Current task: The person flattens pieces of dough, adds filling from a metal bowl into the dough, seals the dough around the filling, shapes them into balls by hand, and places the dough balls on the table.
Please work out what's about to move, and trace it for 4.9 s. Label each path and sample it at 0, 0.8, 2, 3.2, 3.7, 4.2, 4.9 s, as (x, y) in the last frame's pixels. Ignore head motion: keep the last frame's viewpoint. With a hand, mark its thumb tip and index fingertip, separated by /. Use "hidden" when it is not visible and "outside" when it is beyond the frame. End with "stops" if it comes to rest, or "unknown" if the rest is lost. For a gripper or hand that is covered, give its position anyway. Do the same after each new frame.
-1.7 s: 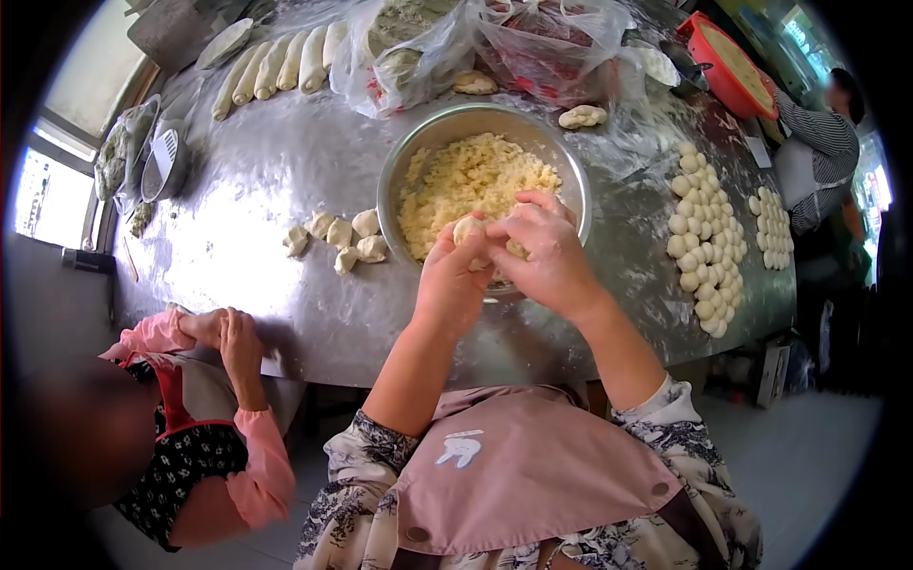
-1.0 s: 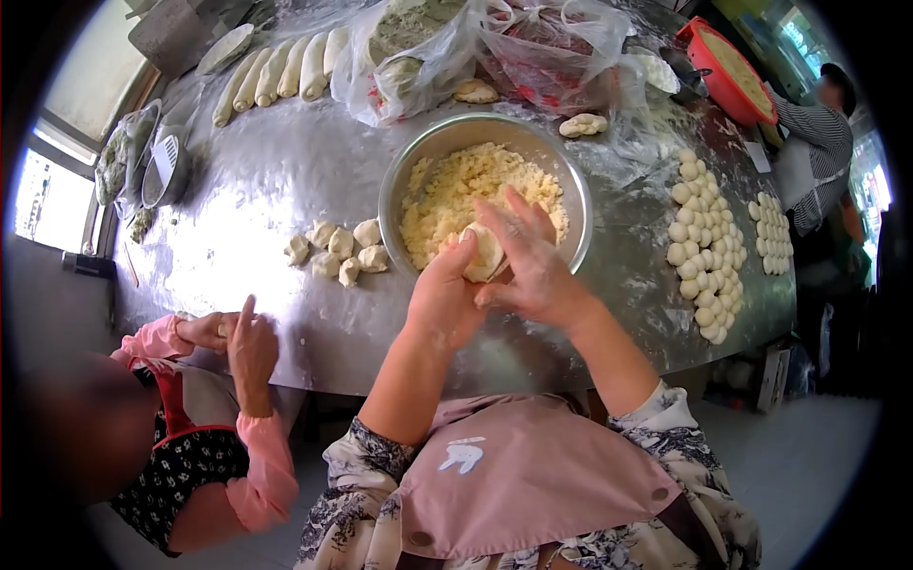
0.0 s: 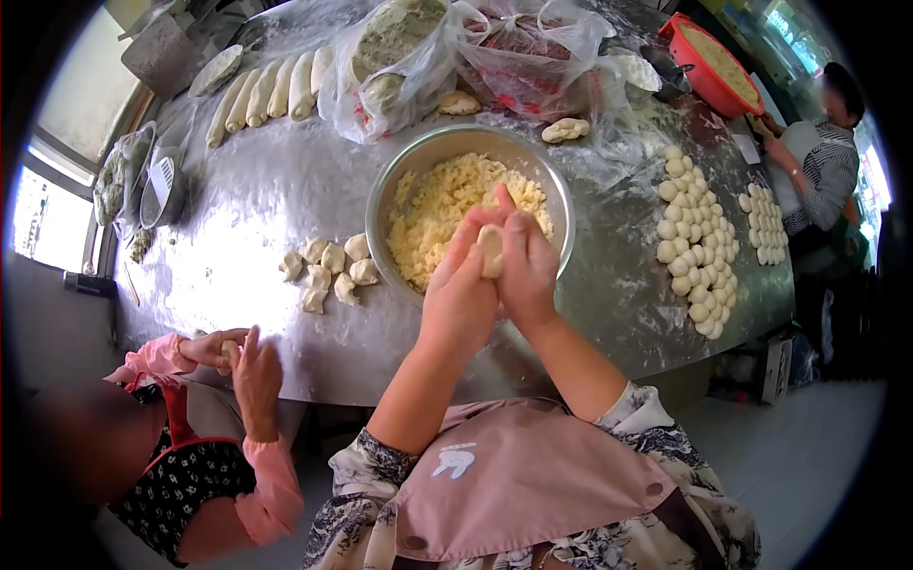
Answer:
white filled dough ball: (489, 251) hidden (458, 271) (694, 309) (688, 304) stops
left hand: (482, 237)/(489, 211) (411, 236)/(454, 203) (404, 239)/(456, 231) (573, 310)/(562, 273) (549, 320)/(540, 286) (382, 337)/(374, 324) (333, 332)/(323, 331)
right hand: (511, 218)/(493, 197) (485, 236)/(481, 217) (473, 260)/(448, 261) (683, 309)/(701, 300) (677, 307)/(697, 296) (591, 326)/(596, 322) (541, 318)/(544, 317)

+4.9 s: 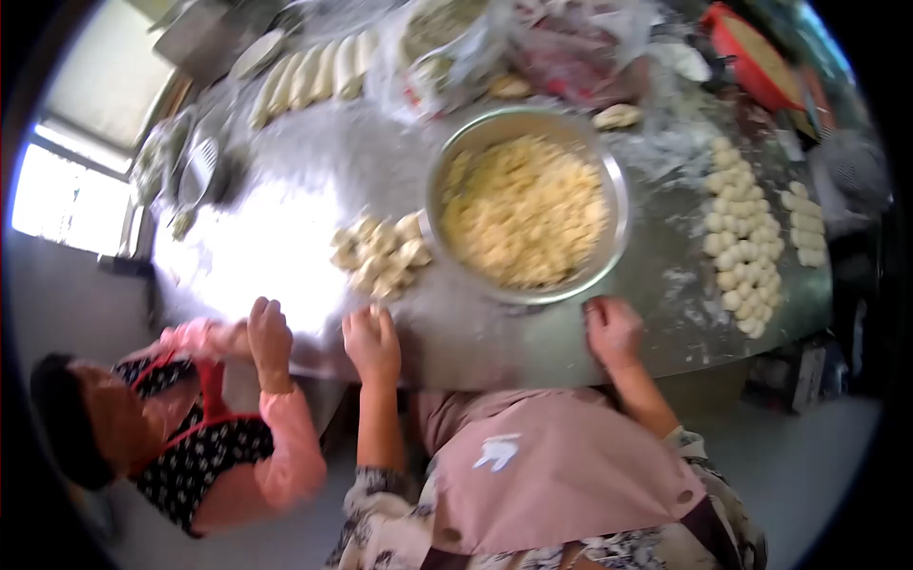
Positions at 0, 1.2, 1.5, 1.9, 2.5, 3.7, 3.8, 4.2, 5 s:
white filled dough ball: hidden hidden (474, 333) (466, 350) (490, 277) (513, 224) (513, 225) (501, 225) (529, 231)
left hand: (382, 310)/(371, 310) (514, 328)/(484, 288) (475, 337)/(472, 317) (463, 342)/(457, 336) (492, 262)/(499, 241) (501, 207)/(511, 196) (499, 209)/(509, 197) (494, 209)/(502, 195) (540, 226)/(537, 203)
right hand: (593, 305)/(595, 304) (597, 306)/(600, 306) (620, 257)/(618, 258) (498, 262)/(486, 225) (532, 260)/(529, 244) (542, 212)/(540, 192) (533, 223)/(530, 200) (536, 213)/(532, 189) (529, 265)/(526, 198)

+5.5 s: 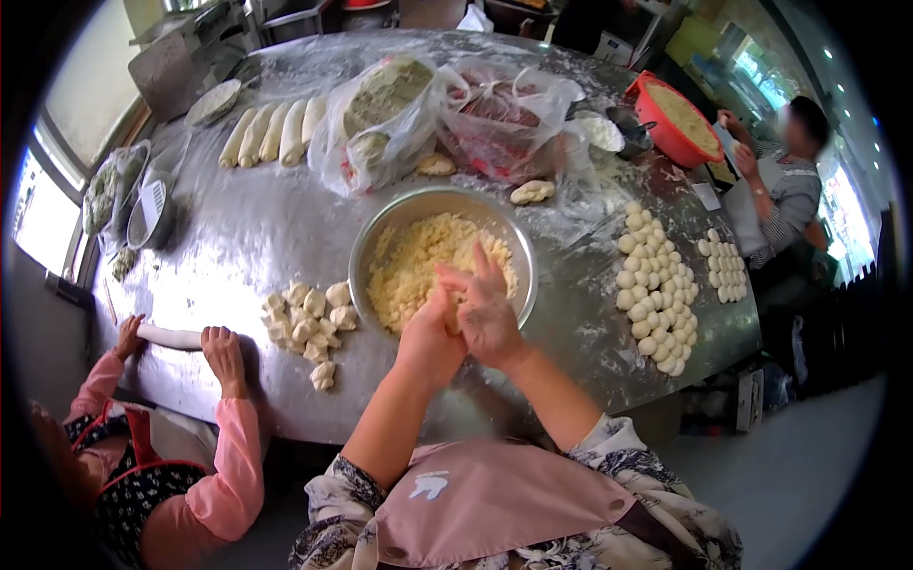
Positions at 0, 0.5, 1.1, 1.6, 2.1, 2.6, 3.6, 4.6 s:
white filled dough ball: (455, 309) (461, 290) hidden hidden hidden hidden (426, 326) (450, 331)
left hand: (451, 297)/(463, 276) (441, 281)/(471, 267) (456, 294)/(465, 275) (463, 295)/(471, 278) (412, 282)/(452, 259) (408, 275)/(447, 297) (448, 310)/(465, 297) (416, 311)/(464, 295)
right hand: (461, 306)/(446, 279) (486, 265)/(465, 259) (462, 294)/(451, 281) (485, 282)/(449, 266) (440, 308)/(443, 266) (476, 310)/(467, 248) (463, 309)/(436, 330) (465, 322)/(440, 311)

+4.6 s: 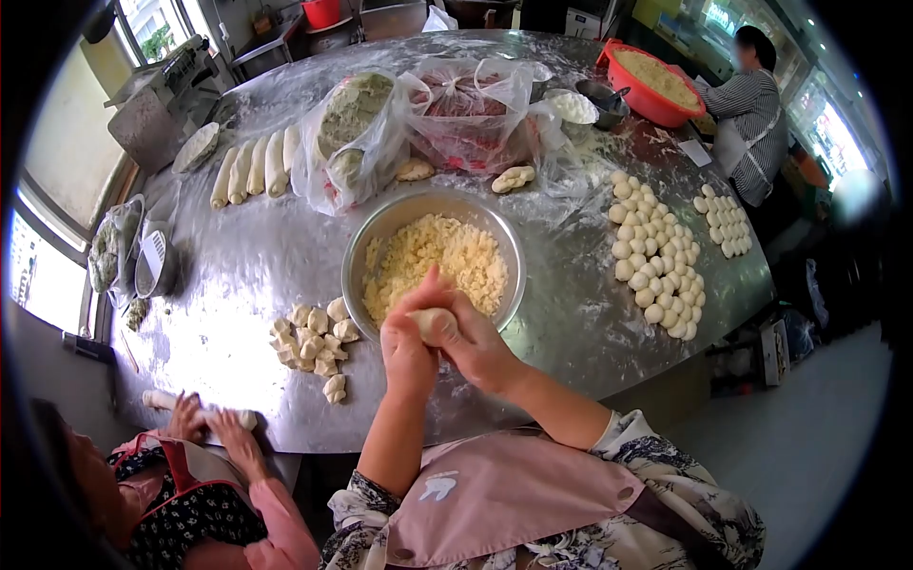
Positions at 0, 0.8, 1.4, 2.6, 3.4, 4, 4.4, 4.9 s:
white filled dough ball: (432, 326) (494, 328) (662, 332) stops
white filled dough ball: hidden hidden hidden (339, 386) hidden hidden (399, 388) (399, 352)
left hand: (391, 312)/(440, 290) (465, 307)/(486, 286) (489, 319)/(490, 300) (349, 385)/(328, 379) (417, 370)/(404, 351) (418, 387)/(401, 361) (391, 384)/(390, 379) (395, 342)/(405, 327)
right hand: (441, 315)/(423, 309) (508, 310)/(484, 322) (650, 333)/(670, 329) (520, 339)/(528, 328) (523, 344)/(527, 337) (532, 333)/(536, 328) (442, 308)/(436, 272) (440, 316)/(438, 290)

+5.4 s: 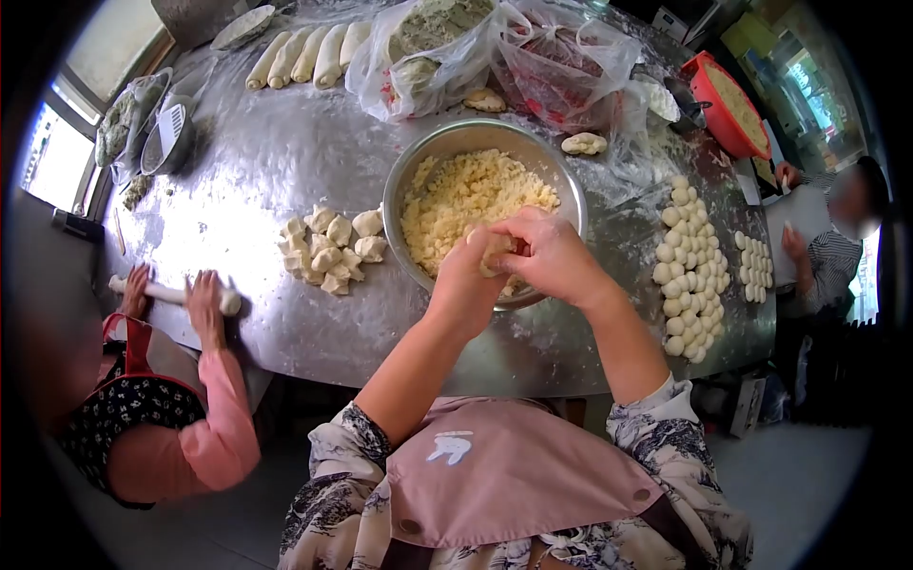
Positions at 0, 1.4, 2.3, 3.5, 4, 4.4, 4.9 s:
white filled dough ball: (494, 252) (477, 246) (502, 253) hidden hidden (495, 262) (486, 277)
left hand: (483, 229)/(496, 223) (466, 225)/(481, 217) (515, 253)/(523, 229) (456, 230)/(484, 199) (476, 217)/(508, 245) (439, 221)/(483, 195) (492, 255)/(510, 224)
right hand: (500, 262)/(495, 230) (501, 243)/(505, 218) (514, 249)/(502, 231) (521, 242)/(506, 223) (548, 255)/(528, 194) (508, 257)/(494, 243) (504, 262)/(478, 265)

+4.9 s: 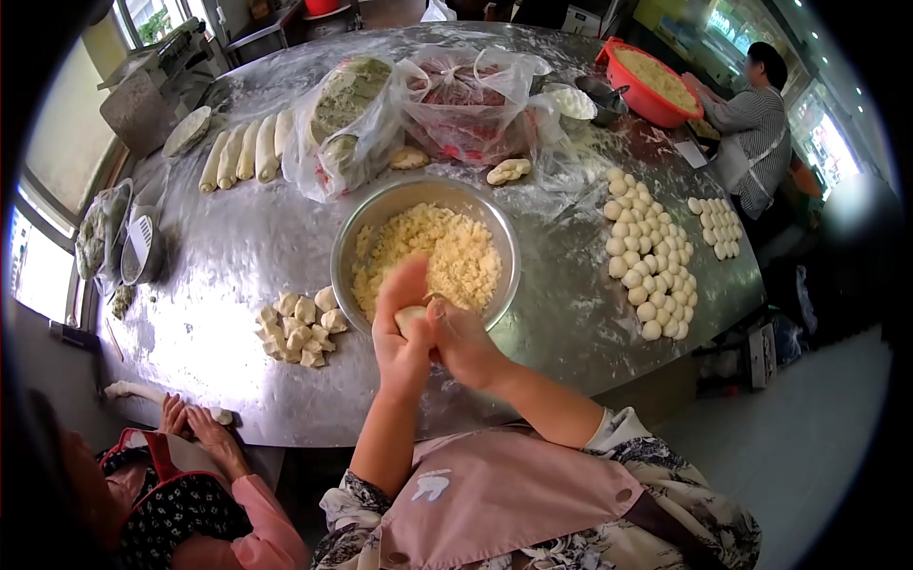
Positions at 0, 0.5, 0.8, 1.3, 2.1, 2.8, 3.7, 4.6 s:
white filled dough ball: (414, 322) (423, 335) (420, 329) hidden hidden (680, 344) (670, 338) (640, 347)
left hand: (402, 303)/(421, 272) (412, 307)/(444, 306) (391, 303)/(441, 294) (409, 305)/(451, 303) (418, 306)/(457, 304) (489, 330)/(486, 302) (448, 341)/(447, 313) (318, 354)/(293, 344)
right hand: (426, 306)/(413, 313) (451, 306)/(410, 321) (452, 304)/(422, 332) (442, 319)/(417, 320) (460, 310)/(434, 324) (662, 346)/(682, 339) (658, 347)/(672, 338) (541, 325)/(548, 303)

